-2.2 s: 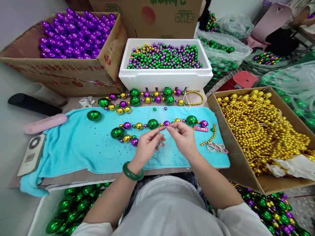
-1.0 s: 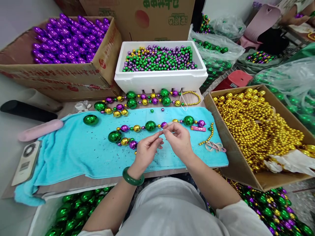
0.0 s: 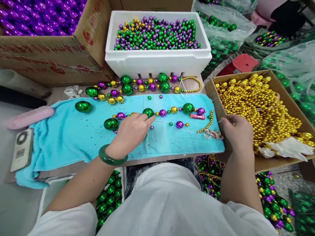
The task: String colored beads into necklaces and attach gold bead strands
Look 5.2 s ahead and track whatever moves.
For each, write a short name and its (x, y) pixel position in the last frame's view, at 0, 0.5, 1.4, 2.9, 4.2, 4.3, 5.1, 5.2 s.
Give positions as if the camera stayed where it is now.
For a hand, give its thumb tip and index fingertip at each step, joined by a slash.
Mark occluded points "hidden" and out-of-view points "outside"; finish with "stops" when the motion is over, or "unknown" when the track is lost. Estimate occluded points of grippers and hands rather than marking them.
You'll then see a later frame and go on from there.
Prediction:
long beading needle with thread: (219, 121) (156, 116) (171, 112) (158, 113) (170, 119) (171, 119) (181, 113) (182, 112)
medium gold bead: (120, 99) (120, 99) (129, 97) (157, 111) (180, 129) (180, 128) (189, 126) (190, 126)
small green bead: (171, 123) (171, 123) (171, 123) (171, 123) (157, 104) (157, 104) (186, 119) (186, 119)
left hand: (145, 122)/(153, 119) (159, 120)/(159, 122) (132, 101)/(132, 93) (157, 112)/(160, 107) (156, 104)/(158, 101) (156, 104)/(157, 101) (179, 129)/(183, 122) (179, 124)/(180, 118)
right hand: (222, 117)/(224, 117) (164, 122)/(165, 122) (177, 120)/(176, 120) (173, 126)/(172, 126) (184, 133)/(184, 134) (184, 133)/(184, 134) (192, 131)/(192, 134) (193, 132)/(193, 133)

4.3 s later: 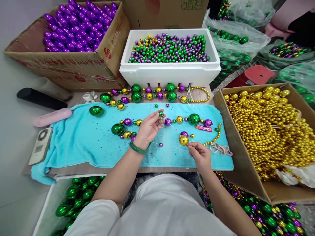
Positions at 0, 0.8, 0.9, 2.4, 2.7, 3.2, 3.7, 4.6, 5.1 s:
long beading needle with thread: (175, 130) (186, 124) (187, 123) (177, 131) (177, 125) (176, 128) (172, 128) (171, 127) (172, 117)
medium gold bead: (184, 140) (193, 139) (194, 139) (185, 140) (185, 140) (186, 143) (182, 140) (181, 140) (174, 143)
small green bead: (161, 114) (190, 131) (191, 131) (180, 134) (182, 133) (181, 136) (177, 134) (176, 133) (164, 135)
medium purple bead: (184, 134) (184, 136) (182, 131) (170, 118) (180, 127) (178, 130) (172, 128) (170, 126) (175, 136)
small gold bead: (192, 136) (192, 136) (192, 136) (192, 136) (192, 136) (177, 124) (159, 109) (159, 112) (174, 130)
left hand: (161, 114)/(163, 111) (183, 140)/(187, 133) (183, 135)/(185, 128) (169, 118)/(168, 114) (174, 121)/(176, 118) (196, 136)/(195, 135) (157, 108)/(159, 108) (159, 111)/(158, 111) (174, 116)/(173, 116)
right hand: (188, 146)/(187, 147) (196, 145)/(196, 147) (197, 145)/(197, 146) (189, 146)/(189, 147) (190, 144)/(190, 147) (192, 148)/(191, 150) (187, 146)/(187, 148) (185, 145)/(185, 147) (184, 140)/(184, 136)

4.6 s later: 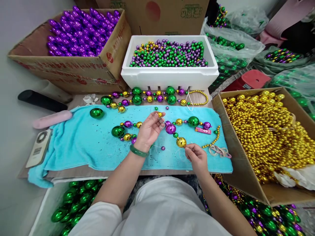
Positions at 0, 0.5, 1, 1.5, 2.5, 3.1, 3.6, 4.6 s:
unfinished multicolored bead necklace: (139, 125) (139, 125) (139, 125) (140, 125) (136, 124) (143, 119) stops
long beading needle with thread: (171, 130) (172, 119) (176, 113) (209, 124) (225, 124) (185, 132) (166, 129) (169, 131)
medium gold bead: (181, 142) (174, 145) (166, 145) (159, 144) (148, 142) stops
small green bead: (176, 135) (165, 137) (154, 140) stops
medium purple bead: (170, 128) (175, 138) (177, 141) (173, 142) (162, 138) stops
small gold bead: (160, 115) (174, 133) (180, 138) (178, 137) (169, 138) stops
large green bead: (96, 113) (96, 113) (96, 113) (96, 113) (96, 113) (116, 108) (143, 114) (158, 121)
left hand: (160, 114)/(159, 113) (175, 119)/(174, 119) (178, 109)/(178, 107) (179, 145)/(177, 139) (145, 135)/(142, 129) (114, 106)/(113, 105) (138, 108)/(147, 111) (159, 124)/(157, 114)
right hand: (185, 148)/(185, 149) (184, 142)/(184, 138) (178, 131)/(177, 132) (212, 121)/(210, 121) (220, 126)/(222, 127) (189, 136)/(187, 134) (179, 141)/(177, 141) (181, 139)/(179, 141)

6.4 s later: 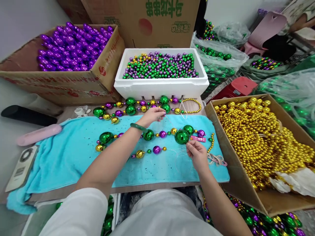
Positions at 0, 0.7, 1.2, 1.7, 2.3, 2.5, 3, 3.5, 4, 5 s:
long beading needle with thread: (176, 130) (171, 130) (168, 134) (158, 132) (159, 134) (159, 134) (158, 135) (161, 135) (166, 129) (184, 124)
large green bead: (182, 137) (176, 137) (174, 139) (172, 143) (172, 144) (172, 144) (171, 143) (172, 143) (175, 143) (173, 146)
small purple bead: (165, 115) (169, 128) (166, 132) (163, 136) (163, 137) (163, 137) (161, 136) (163, 136) hidden hidden
medium gold bead: (115, 120) (115, 120) (116, 118) (141, 124) (141, 124) (141, 124) (146, 128) (153, 131) (171, 135) (179, 144)
left hand: (165, 114)/(166, 114) (158, 120)/(161, 117) (125, 122)/(121, 117) (140, 125)/(145, 116) (142, 127)/(142, 117) (142, 127)/(141, 118) (148, 134)/(146, 122) (156, 138)/(153, 125) (170, 130)/(173, 127) (161, 117)/(161, 117)
right hand: (186, 143)/(188, 146) (182, 143)/(184, 146) (179, 145)/(181, 148) (179, 148)/(180, 151) (179, 149)/(180, 152) (179, 149)/(180, 152) (178, 149)/(179, 151) (179, 148)/(180, 150) (183, 141)/(178, 143) (183, 138)/(183, 137)

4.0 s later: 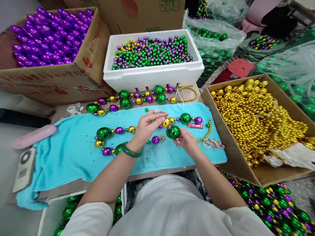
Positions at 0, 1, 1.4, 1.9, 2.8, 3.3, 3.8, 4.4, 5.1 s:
long beading needle with thread: (161, 118) (180, 111) (181, 114) (167, 121) (169, 117) (183, 119) (246, 78) (225, 99) (201, 98)
medium gold bead: (139, 145) (139, 145) (139, 145) (139, 145) hidden hidden hidden (123, 148) (86, 167)
medium purple bead: (156, 140) (156, 140) (156, 140) (156, 140) (156, 140) (156, 140) (156, 140) (156, 140) (131, 138)
large green bead: (173, 132) (171, 134) (171, 134) (171, 134) (171, 134) (171, 134) (163, 140) (154, 137) (148, 136)
medium gold bead: (166, 123) (174, 129) (179, 139) stops
small green bead: (147, 110) (150, 106) (151, 105) (153, 102) hidden hidden (183, 128) stops
left hand: (165, 118)/(168, 115) (157, 107)/(156, 107) (153, 106)/(152, 104) (151, 99)/(153, 98) (173, 115)/(172, 116) (188, 125)/(188, 113) (168, 145)/(167, 133) (124, 148)/(125, 145) (152, 151)/(152, 138)
right hand: (180, 129)/(176, 132) (179, 124)/(180, 124) (185, 123)/(184, 124) (179, 134)/(179, 135) (180, 133)/(180, 131) (189, 128)/(189, 129) (228, 113)/(228, 116) (216, 115)/(217, 119) (199, 123)/(201, 124)

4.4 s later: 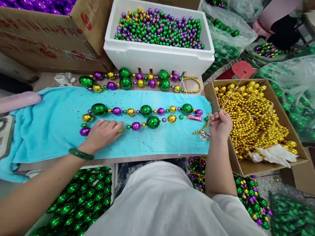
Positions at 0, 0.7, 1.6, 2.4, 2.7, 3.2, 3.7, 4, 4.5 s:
unfinished multicolored bead necklace: (131, 111) (131, 111) (133, 112) (130, 111) (131, 112) (120, 111) (124, 111) (125, 111) (130, 111)
long beading needle with thread: (232, 93) (212, 88) (236, 90) hidden hidden (273, 56) (217, 105) (203, 117) (186, 125)
medium gold bead: (120, 130) (77, 143) stops
medium purple bead: (136, 126) (130, 120) (94, 136) stops
large green bead: (153, 123) (147, 121) (116, 124) (132, 131) (115, 133) (110, 129) stops
medium gold bead: (172, 119) (172, 119) (172, 119) (172, 119) (172, 119) (172, 119) (135, 123) (133, 122) (138, 123)
small green bead: (181, 117) (181, 117) (144, 128) (146, 127) (146, 127) (146, 127) (143, 124) (140, 122) (143, 122)
left hand: (121, 130)/(121, 127) (151, 135)/(152, 123) (142, 132)/(143, 127) (138, 134)/(136, 122) (118, 136)/(118, 126) (164, 130)/(166, 122) (142, 130)/(144, 130) (138, 127)/(139, 124) (163, 136)/(166, 132)
right hand: (220, 108)/(220, 112) (205, 112)/(205, 114) (223, 110)/(223, 112) unknown

